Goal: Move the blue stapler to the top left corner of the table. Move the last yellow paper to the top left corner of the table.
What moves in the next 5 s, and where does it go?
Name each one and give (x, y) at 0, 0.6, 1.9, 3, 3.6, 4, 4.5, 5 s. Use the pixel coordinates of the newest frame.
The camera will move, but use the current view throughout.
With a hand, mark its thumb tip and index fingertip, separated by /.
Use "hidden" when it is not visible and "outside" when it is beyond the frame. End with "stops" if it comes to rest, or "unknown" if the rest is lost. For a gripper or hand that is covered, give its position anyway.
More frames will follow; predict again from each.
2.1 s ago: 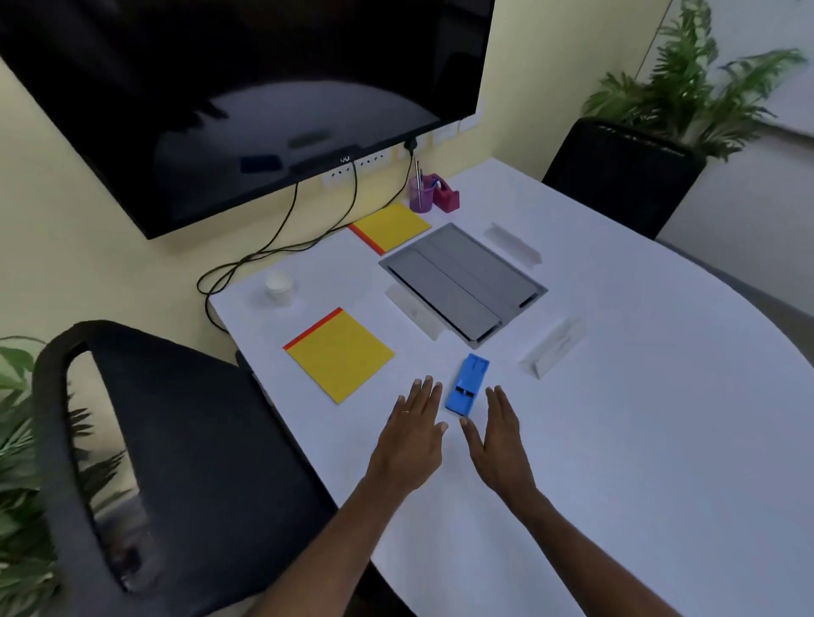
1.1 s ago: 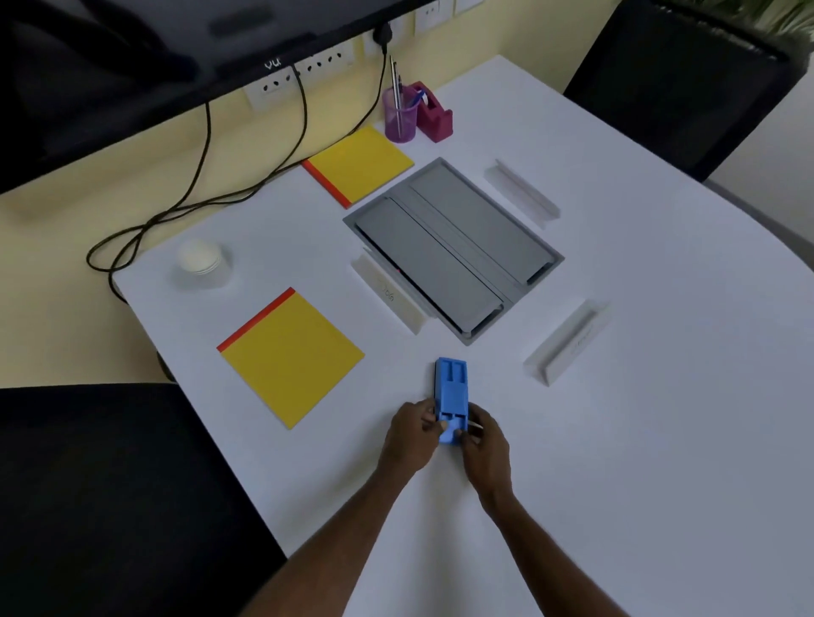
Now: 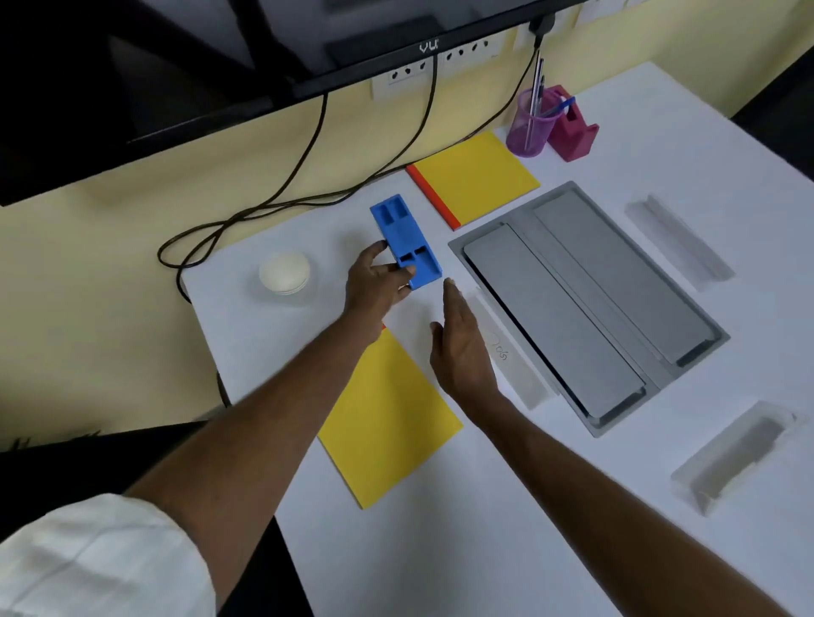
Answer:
blue whiteboard eraser: (406, 240) (399, 195) (413, 202) stops
yellow notebook with red spine: (379, 417) (379, 417) (379, 417) (417, 467) (493, 399) (498, 350) (539, 273) (549, 226)
left hand: (413, 273)/(389, 249) (407, 218)/(385, 204) (373, 331)/(364, 311) (349, 461)/(354, 446) (427, 445)/(425, 412) (473, 427)/(454, 382) (418, 392)/(396, 360) (408, 320)/(388, 296)
right hand: (439, 326)/(450, 286) (395, 305)/(400, 272) (402, 325)/(405, 294) (491, 494)/(504, 456) (545, 489)/(560, 444) (518, 444)/(535, 401) (568, 321)/(575, 295) (582, 251)/(584, 240)

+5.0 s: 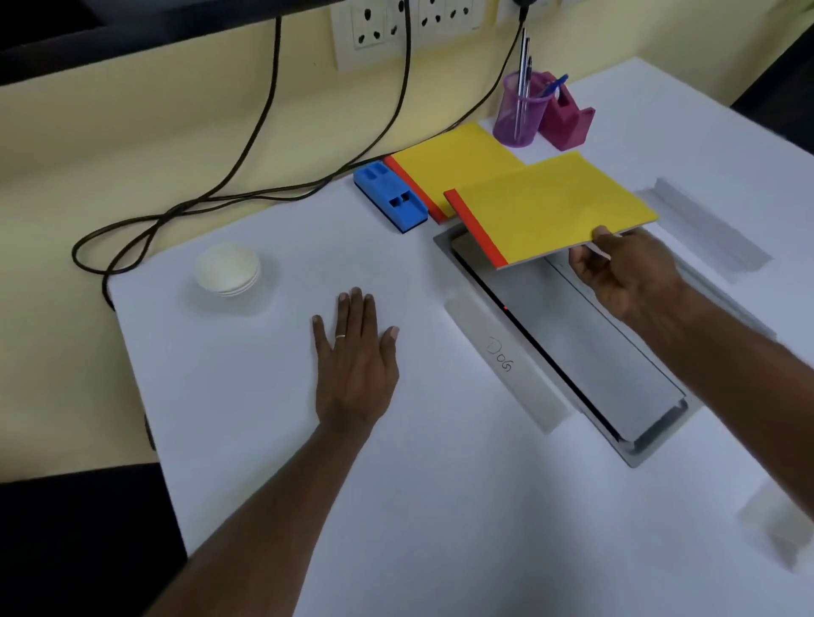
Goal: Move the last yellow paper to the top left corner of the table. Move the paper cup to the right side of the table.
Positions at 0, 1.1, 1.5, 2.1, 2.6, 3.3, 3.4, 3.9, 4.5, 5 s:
yellow notebook with red spine: (549, 209) (459, 171) (461, 172) (459, 168) stops
left hand: (386, 327)/(362, 301) (392, 332)/(366, 302) (395, 330)/(368, 302) (394, 335)/(368, 304) (393, 335)/(365, 303) (392, 333)/(365, 302) (390, 332)/(363, 301) (348, 311)/(343, 275) (169, 286)/(194, 264) (184, 273)/(193, 281)
right hand: (592, 233)/(595, 219) (492, 187)/(523, 176) (494, 188)/(524, 175) (465, 189)/(481, 160) (438, 199)/(437, 187) (439, 186)/(436, 157) (431, 200)/(427, 168) (342, 261)/(321, 225) (245, 293)/(231, 267) (264, 295)/(251, 276)

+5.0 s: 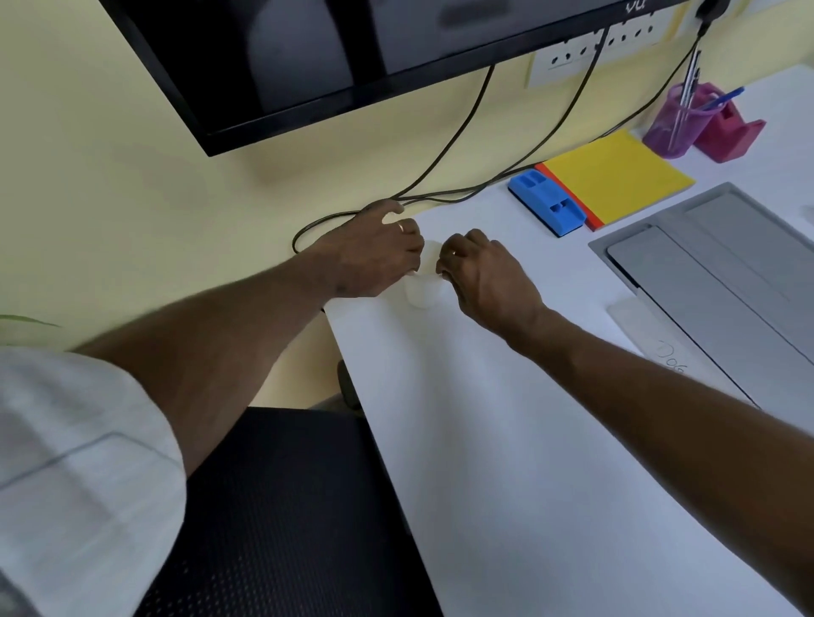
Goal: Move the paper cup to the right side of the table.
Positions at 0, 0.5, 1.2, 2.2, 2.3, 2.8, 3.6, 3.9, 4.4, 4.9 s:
white paper cup: (429, 263) (435, 243) (589, 322) (576, 409) (570, 413) (547, 426) stops
white paper cup: hidden hidden (441, 272) (441, 272) (441, 272) (441, 272) (432, 265) (431, 260) (432, 239) (465, 212)
left hand: (404, 261)/(402, 268) (421, 253)/(411, 239) (581, 365)/(613, 268) (553, 436)/(598, 359) (548, 442)/(591, 367) (517, 451)/(567, 376) (424, 278)/(429, 253) (421, 270)/(419, 267) (431, 274)/(426, 261) (464, 256)/(469, 178)
right hand: (460, 285)/(451, 268) (446, 268)/(452, 248) (587, 361)/(657, 299) (572, 443)/(631, 396) (565, 445)/(623, 399) (552, 471)/(601, 414) (500, 307)/(501, 273) (460, 304)/(466, 268) (441, 280)/(458, 235) (471, 245)/(501, 207)

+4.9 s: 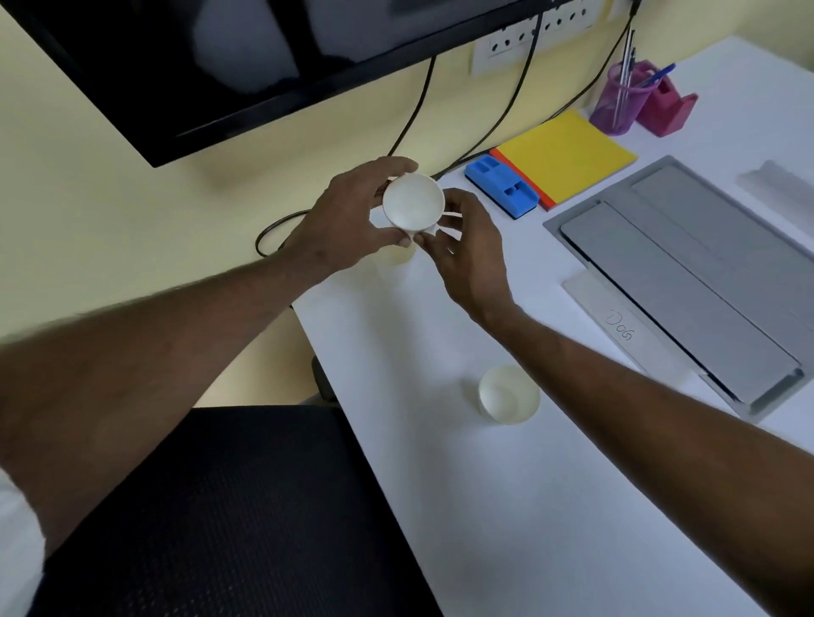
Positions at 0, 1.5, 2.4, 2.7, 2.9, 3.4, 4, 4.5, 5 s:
white paper cup: (413, 204) outside outside stops
white paper cup: (397, 258) (397, 258) (397, 258) (397, 258) (397, 258) (397, 258) (397, 258) (386, 254) (453, 228)
left hand: (415, 246)/(413, 172) outside outside outside outside (681, 373)/(685, 286) (377, 261)/(368, 200) (370, 286)/(373, 228) (441, 261)/(443, 195)
right hand: (421, 235)/(447, 196) outside outside outside outside (740, 455)/(788, 404) (408, 264)/(443, 222) (392, 280)/(419, 245) (452, 255)/(502, 215)

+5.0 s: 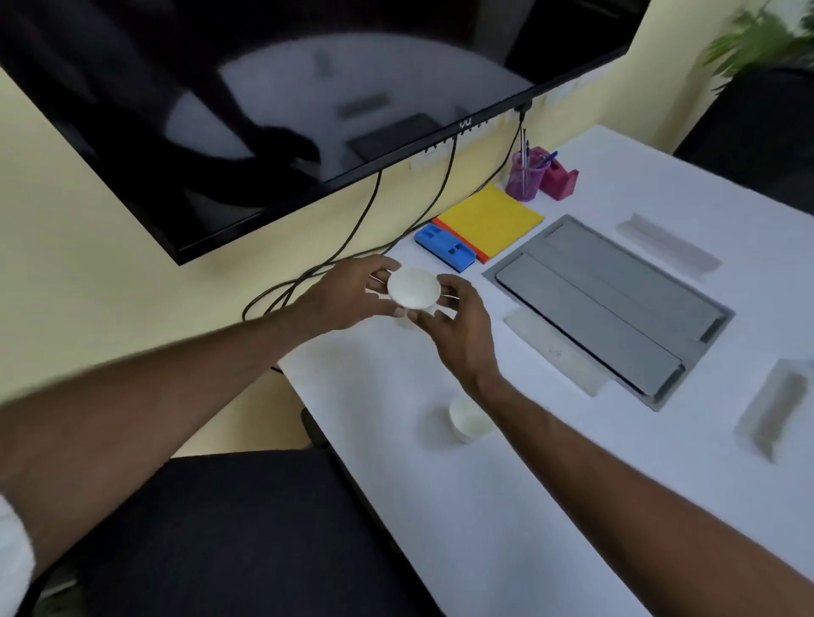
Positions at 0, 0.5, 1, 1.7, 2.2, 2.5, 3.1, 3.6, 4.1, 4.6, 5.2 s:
white paper cup: (413, 291) outside hidden hidden hidden hidden hidden hidden hidden outside outside
left hand: (407, 316)/(402, 268) outside unknown
right hand: (416, 311)/(447, 279) outside unknown

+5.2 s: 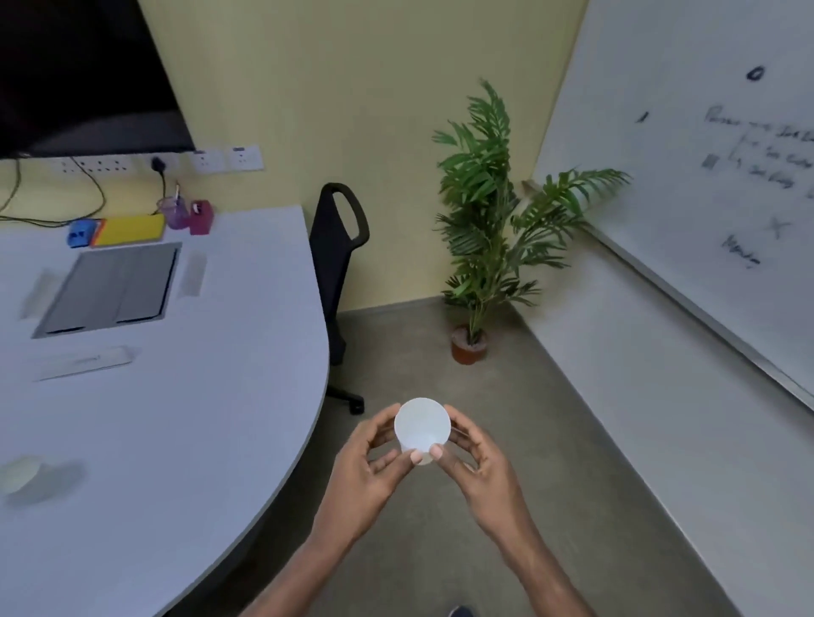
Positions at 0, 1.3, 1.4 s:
white paper cup: (422, 427) (278, 229) (274, 229)
left hand: (422, 447)/(403, 401) (281, 234)/(263, 230) (277, 229)/(260, 227)
right hand: (431, 445)/(442, 405) (283, 230)/(279, 223) (277, 226)/(274, 222)

